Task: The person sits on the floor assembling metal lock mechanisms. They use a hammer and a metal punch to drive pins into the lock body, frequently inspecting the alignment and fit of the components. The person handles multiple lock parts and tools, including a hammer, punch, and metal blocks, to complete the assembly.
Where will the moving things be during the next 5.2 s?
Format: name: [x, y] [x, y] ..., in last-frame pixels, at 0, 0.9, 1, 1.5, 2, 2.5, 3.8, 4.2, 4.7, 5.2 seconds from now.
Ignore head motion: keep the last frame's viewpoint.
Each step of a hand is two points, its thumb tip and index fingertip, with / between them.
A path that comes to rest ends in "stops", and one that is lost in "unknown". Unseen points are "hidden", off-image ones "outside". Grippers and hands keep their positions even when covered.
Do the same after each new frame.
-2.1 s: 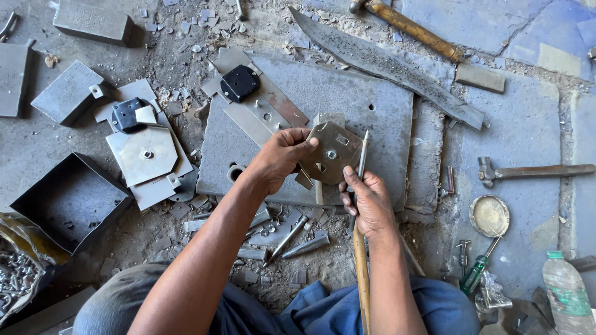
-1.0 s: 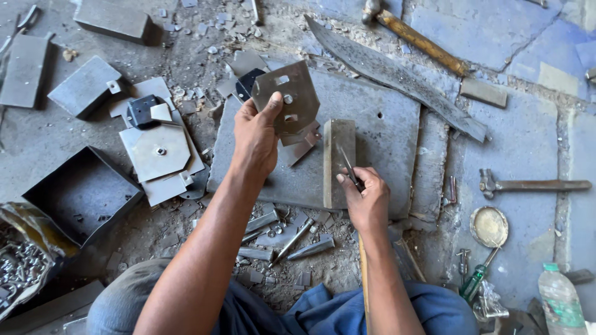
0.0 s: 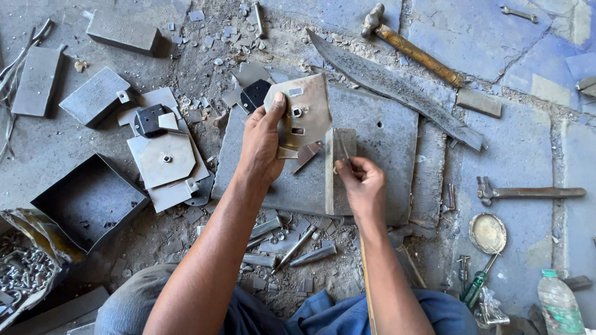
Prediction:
octagonal metal plate with slots and bent tab: [298, 113] [289, 110] [281, 105] [227, 90] [238, 76] [286, 103] [310, 176] stops
long thin pointed metal punch: [346, 154] [430, 170] stops
rectangular steel anvil block with small socket: [340, 167] [340, 167] [347, 165] [347, 156] [399, 149] [392, 145] stops
lock base plate with black lock body: [258, 97] [258, 97] [258, 97] [258, 97] [258, 97] [298, 154] [312, 151] stops
left hand: [279, 96]/[289, 101] [261, 94]/[277, 99] [249, 92]/[268, 97] [187, 88]/[208, 75] [236, 87]/[208, 72] [266, 97]/[259, 90] [289, 173]/[276, 155] [288, 169]/[273, 153] [288, 175]/[270, 155] [290, 178]/[271, 158]
right hand: [337, 165]/[343, 164] [343, 175]/[370, 154] [322, 179]/[358, 150] [336, 170]/[358, 148] [352, 150]/[375, 124] [317, 203]/[323, 192] [328, 178]/[334, 178] [324, 179]/[333, 183] stops

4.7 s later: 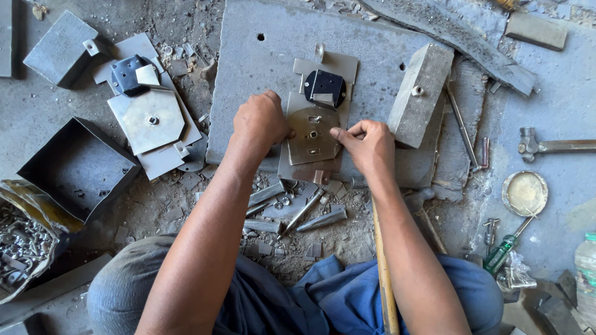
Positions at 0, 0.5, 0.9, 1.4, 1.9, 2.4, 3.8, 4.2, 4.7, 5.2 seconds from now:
right hand: [333, 134]/[346, 141] [333, 134]/[346, 141] [332, 147]/[346, 146] [332, 147]/[345, 145] [332, 147]/[345, 145] [332, 147]/[345, 144] [335, 136]/[347, 142] [334, 145]/[346, 144] [335, 138]/[346, 142] [334, 137]/[346, 143]

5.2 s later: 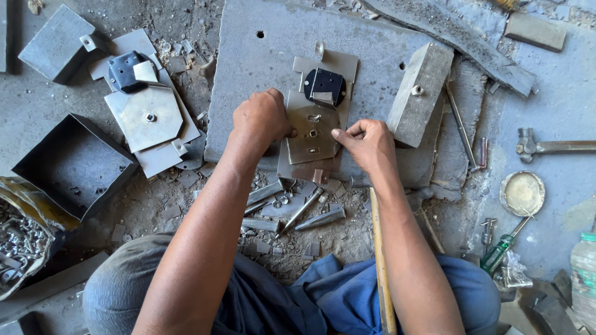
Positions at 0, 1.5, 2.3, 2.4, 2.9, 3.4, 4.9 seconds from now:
octagonal metal plate with slots and bent tab: [313, 133] [314, 132] [318, 133] [323, 130] [311, 57] [302, 44] [326, 94]
rectangular steel anvil block with small socket: [420, 94] [420, 94] [420, 94] [420, 94] [420, 94] [420, 94] [350, 141]
lock base plate with black lock body: [319, 102] [319, 102] [319, 102] [319, 102] [316, 126] [298, 108] [267, 62]
left hand: [295, 134]/[274, 107] [297, 125]/[274, 102] [312, 117]/[285, 101] [319, 116]/[297, 108] [304, 50]/[304, 50] [293, 35]/[289, 25] [318, 80]/[319, 78]
right hand: [335, 134]/[347, 140] [335, 144]/[346, 142] [345, 114]/[348, 116] [349, 113]/[351, 115] [315, 191]/[320, 166] [289, 140]/[286, 126] [348, 140]/[354, 128]

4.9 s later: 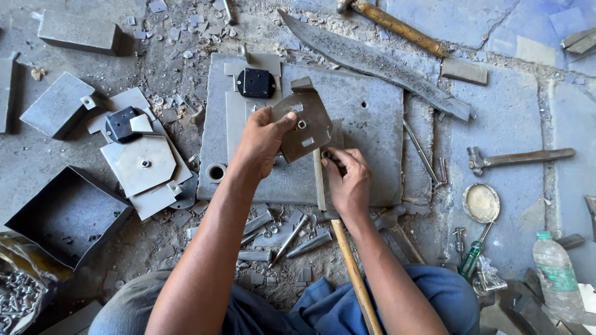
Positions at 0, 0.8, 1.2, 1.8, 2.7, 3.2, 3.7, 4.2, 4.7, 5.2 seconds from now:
octagonal metal plate with slots and bent tab: [302, 125] [315, 152] [314, 151] [312, 152] [311, 153] [314, 146] [312, 143] [312, 146] [315, 148] [305, 152]
rectangular steel anvil block with small socket: [329, 163] [328, 186] stops
left hand: [293, 114]/[293, 112] [313, 139]/[306, 144] [312, 139]/[305, 143] [311, 139]/[304, 143] [302, 130]/[290, 132] [258, 240]/[252, 238] [222, 204]/[220, 205] [254, 236]/[251, 237] [247, 226]/[246, 219] [279, 112]/[279, 107]
right hand: [327, 163]/[331, 151] [336, 154]/[338, 141] [334, 155]/[338, 143] [335, 154]/[339, 137] [330, 154]/[334, 140] [332, 150]/[336, 138] [331, 148]/[336, 135] [331, 150]/[336, 136] [334, 152]/[339, 136] [324, 155]/[328, 143]

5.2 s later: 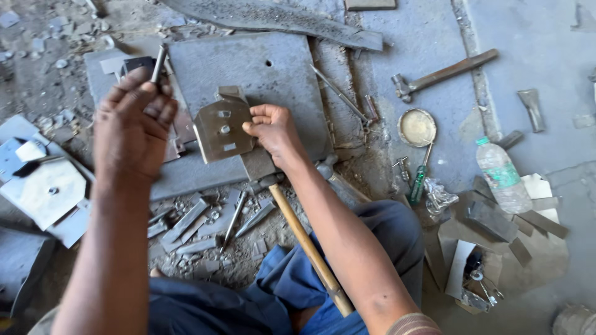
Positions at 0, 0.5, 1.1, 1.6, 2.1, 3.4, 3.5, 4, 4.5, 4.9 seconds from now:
octagonal metal plate with slots and bent tab: [224, 129] [231, 132] [236, 138] [227, 137] stops
ball-peen hammer with long pale wooden handle: [306, 244] [306, 244] [306, 244] [306, 244] [314, 235] [267, 139] [260, 137] [272, 134] [336, 193] hidden
short steel punch: [159, 63] [196, 91] [221, 102] [225, 105] [228, 106] stops
left hand: [152, 91]/[148, 85] [213, 102]/[207, 96] [225, 115]/[221, 112] [227, 117]/[224, 113] [229, 117]/[228, 111] [230, 121]/[231, 112] [230, 122]/[231, 112] [231, 122]/[233, 111] [225, 120]/[226, 106] [227, 122]/[226, 109]
right hand: [244, 127]/[246, 114] [245, 128]/[251, 113] [246, 127]/[244, 116] [255, 125]/[257, 110] [305, 245]/[309, 212] [294, 171]/[277, 125] [289, 170]/[276, 124] [298, 175]/[293, 127] [323, 180]/[323, 158] [259, 138]/[271, 120]

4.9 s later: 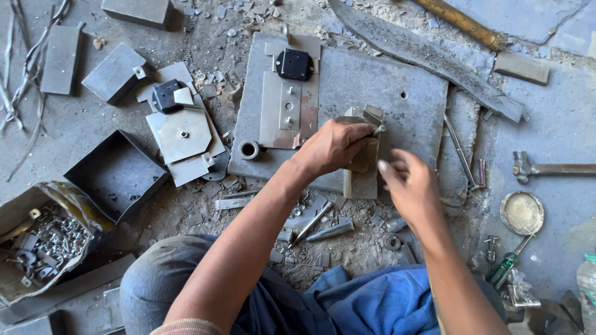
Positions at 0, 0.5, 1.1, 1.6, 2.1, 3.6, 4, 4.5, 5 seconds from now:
octagonal metal plate with slots and bent tab: [363, 155] [352, 145] [351, 143] [363, 134] [363, 135] [376, 149] stops
short steel punch: [379, 131] [320, 78] [324, 111] [328, 102] [330, 102] [335, 116] [332, 124] [333, 122] [331, 118]
left hand: [371, 143]/[373, 130] [332, 87]/[335, 92] [345, 125]/[326, 128] [352, 115]/[337, 112] [353, 117]/[339, 114] [345, 135]/[349, 130] [337, 149]/[350, 139] [339, 148]/[352, 137] [336, 145]/[353, 132]
right hand: [382, 166]/[395, 152] [370, 163]/[375, 157] [369, 163]/[372, 156] [383, 156]/[389, 144] [384, 157]/[391, 145] [415, 158]/[412, 157] [416, 170]/[419, 169] [415, 173]/[418, 173] [408, 174]/[409, 173]

